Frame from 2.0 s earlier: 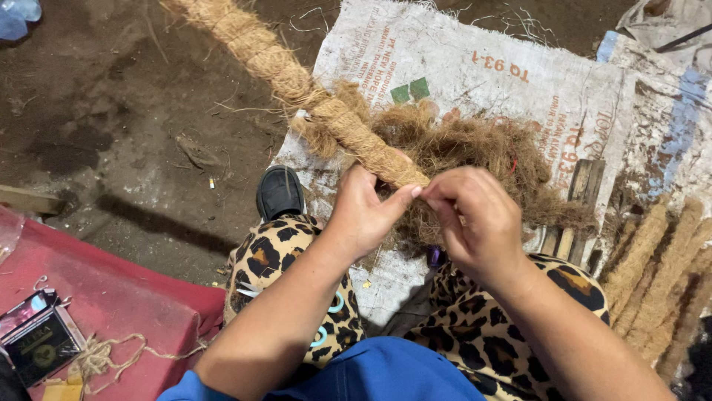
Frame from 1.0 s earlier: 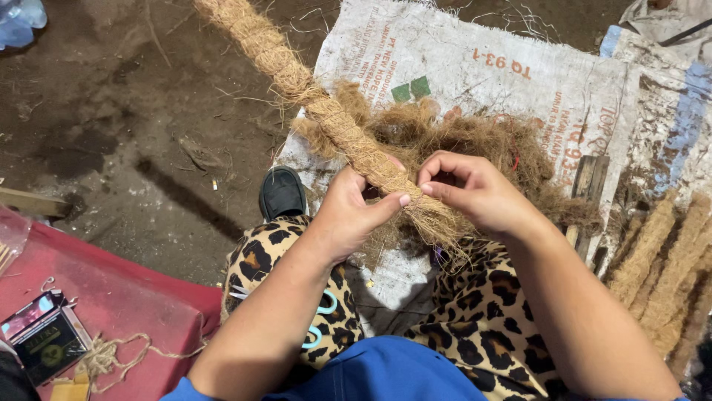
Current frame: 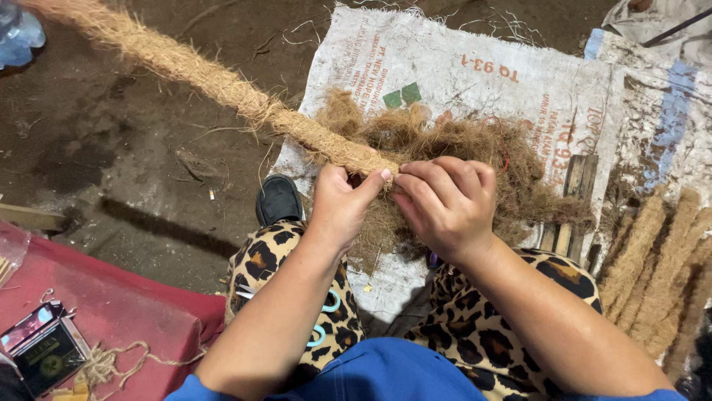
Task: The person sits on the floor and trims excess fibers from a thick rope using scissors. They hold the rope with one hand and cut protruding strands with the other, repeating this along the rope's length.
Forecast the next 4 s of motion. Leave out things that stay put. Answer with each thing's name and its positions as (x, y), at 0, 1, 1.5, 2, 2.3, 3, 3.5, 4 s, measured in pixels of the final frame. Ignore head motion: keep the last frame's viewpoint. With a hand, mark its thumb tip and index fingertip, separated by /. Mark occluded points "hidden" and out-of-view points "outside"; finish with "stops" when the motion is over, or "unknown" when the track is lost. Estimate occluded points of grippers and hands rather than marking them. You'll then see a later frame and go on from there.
thick coconut fiber rope: (250, 102) (333, 102) (326, 107) (340, 120) (343, 127) (306, 130) (234, 107) (226, 106)
scissors with light blue handles: (318, 314) (318, 314) (318, 314) (318, 314) (328, 334) (410, 272) (406, 226) (413, 214)
left hand: (388, 172)/(385, 164) (399, 171)/(381, 161) (384, 163)/(376, 150) (389, 159)/(376, 155) (392, 166)/(380, 160) (379, 165)/(363, 158) (392, 161)/(377, 153) (392, 158)/(377, 150)
right hand: (392, 189)/(401, 176) (417, 180)/(425, 181) (414, 189)/(415, 178) (336, 322)/(342, 299) (330, 326)/(335, 310) (387, 318)/(381, 254) (392, 254)/(390, 193) (397, 224)/(393, 209)

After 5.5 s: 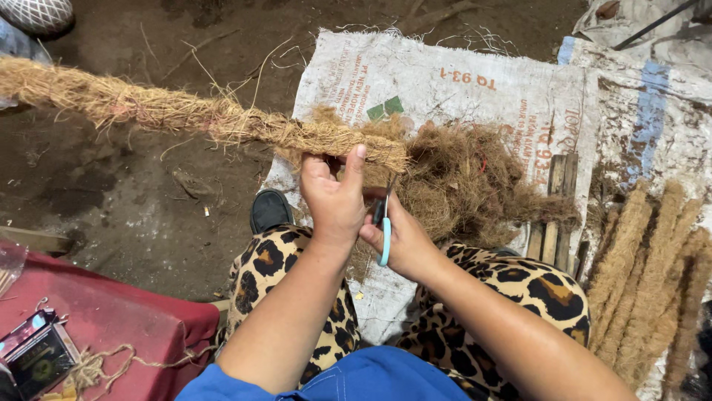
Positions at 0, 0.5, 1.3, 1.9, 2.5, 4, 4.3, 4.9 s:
thick coconut fiber rope: (200, 116) (204, 116) (199, 118) (195, 125) (195, 128) (189, 138) (189, 157) (187, 157)
scissors with light blue handles: (384, 217) (391, 205) (393, 207) (382, 223) (388, 210) (384, 213) (386, 210) (386, 208)
left hand: (361, 152)/(345, 151) (362, 152)/(348, 149) (361, 151)/(346, 150) (355, 151)/(340, 148) (349, 152)/(334, 141) (342, 153)/(323, 138) (351, 156)/(331, 143) (351, 156)/(333, 148)
right hand: (356, 230)/(367, 193) (365, 213)/(376, 196) (369, 210)/(378, 202) (356, 234)/(366, 207) (364, 215)/(366, 206) (356, 230)/(384, 185) (360, 215)/(386, 184) (360, 217)/(382, 191)

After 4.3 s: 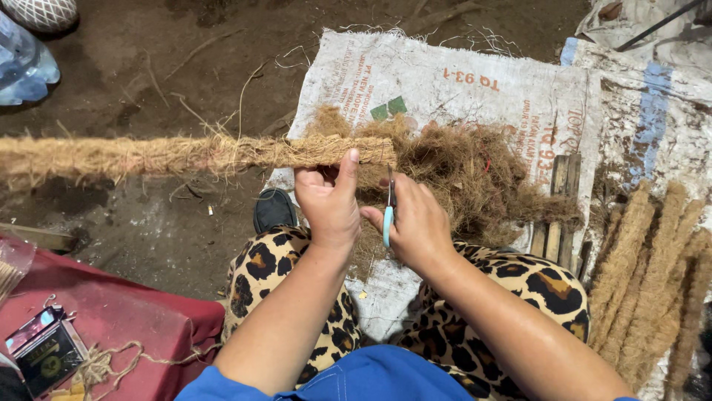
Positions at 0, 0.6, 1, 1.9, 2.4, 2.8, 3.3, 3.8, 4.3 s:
thick coconut fiber rope: (195, 155) (192, 155) (194, 152) (294, 99) (293, 103) (306, 106) (320, 110) (330, 113) (337, 115)
scissors with light blue handles: (389, 208) (389, 206) (394, 199) (402, 234) (396, 229) (388, 217) (390, 214) (393, 208) (400, 205)
left hand: (355, 155)/(335, 142) (354, 154)/(337, 146) (358, 157)/(339, 145) (351, 177)/(345, 141) (349, 186)/(344, 150) (356, 192)/(354, 149) (363, 198)/(363, 147) (368, 207)/(372, 152) (370, 214)/(378, 155)
right hand: (363, 213)/(389, 182) (364, 216)/(385, 189) (367, 205)/(384, 193) (376, 257)/(378, 209) (375, 259)/(386, 221) (367, 242)/(393, 215) (368, 241)/(387, 198) (394, 219)/(394, 184) (391, 215)/(399, 192)

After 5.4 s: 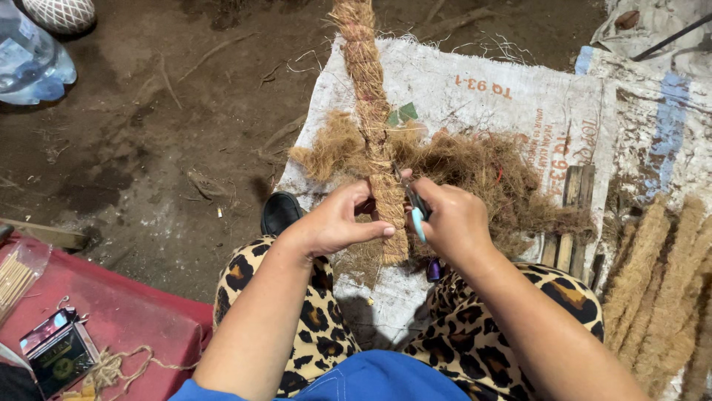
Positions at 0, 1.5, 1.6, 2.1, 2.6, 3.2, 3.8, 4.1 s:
thick coconut fiber rope: (374, 123) (406, 127) (401, 127) (402, 127) (399, 126) (405, 129) (402, 126) (397, 123)
scissors with light blue handles: (414, 203) (428, 174) (431, 174) (434, 176) (438, 174) (435, 184) (434, 172) (433, 180)
left hand: (393, 233)/(400, 196) (401, 252)/(389, 227) (402, 251)/(398, 223) (399, 249)/(381, 224) (396, 248)/(393, 222) (396, 253)/(402, 225) (395, 250)/(378, 225) (395, 242)/(373, 221)
right hand: (415, 211)/(418, 196) (420, 178)/(439, 168) (420, 177)/(439, 170) (421, 187)/(443, 163) (423, 181)/(447, 162) (412, 202)/(435, 157) (421, 179)/(444, 162) (427, 191)/(446, 152)

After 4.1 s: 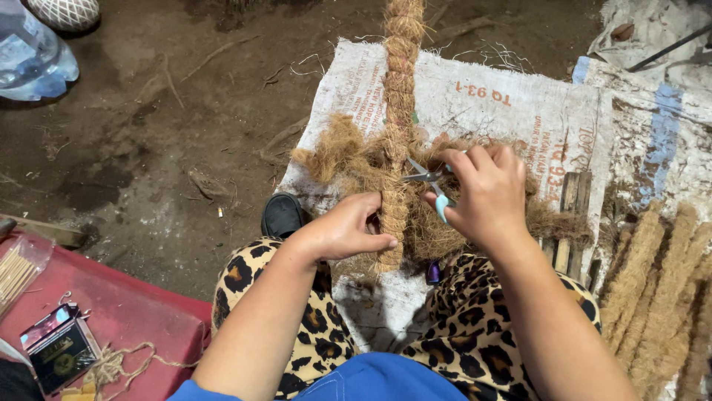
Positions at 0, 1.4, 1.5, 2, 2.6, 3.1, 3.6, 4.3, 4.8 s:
thick coconut fiber rope: (398, 126) (392, 123) (392, 124) (394, 128) (399, 125) (451, 117) (413, 121) (417, 123) (421, 123)
scissors with light blue handles: (434, 183) (445, 181) (438, 187) (427, 187) (445, 184) (448, 178) (465, 182) (437, 180) (438, 181)
left hand: (396, 245)/(374, 224) (402, 230)/(390, 205) (402, 229)/(390, 207) (413, 237)/(387, 205) (410, 231)/(384, 206) (412, 221)/(391, 190) (408, 201)/(398, 194) (412, 205)/(400, 192) (417, 207)/(400, 191)
right hand: (428, 194)/(447, 155) (460, 193)/(459, 155) (457, 197)/(454, 162) (448, 199)/(446, 166) (415, 197)/(433, 174) (419, 187)/(427, 171) (438, 208)/(461, 163) (431, 193)/(448, 175) (431, 195)/(449, 166)

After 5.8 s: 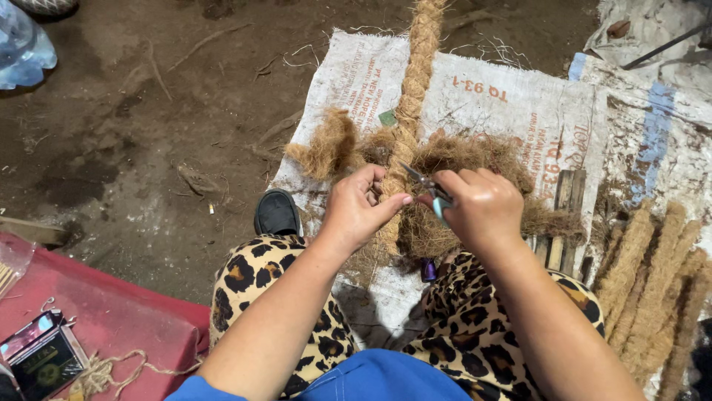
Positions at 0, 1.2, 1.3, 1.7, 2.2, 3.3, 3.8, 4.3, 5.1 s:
thick coconut fiber rope: (408, 117) (447, 116) (446, 116) (443, 117) (449, 116) (438, 124) (429, 123) (436, 126) (434, 124)
scissors with light blue handles: (431, 188) (450, 158) (453, 159) (456, 160) (457, 160) (459, 151) (459, 162) (454, 159) (448, 165)
left hand: (410, 201)/(388, 181) (410, 213)/(395, 191) (407, 211)/(394, 190) (407, 213)/(395, 188) (404, 210)/(392, 191) (408, 219)/(393, 203) (407, 210)/(396, 193) (410, 217)/(398, 198) (409, 215)/(394, 201)
right hand: (419, 198)/(440, 182) (436, 178)/(470, 150) (440, 172)/(467, 155) (437, 182)/(474, 153) (440, 177)/(469, 155) (439, 171)/(471, 143) (432, 184)/(465, 147) (435, 182)/(463, 147) (426, 191)/(458, 145)

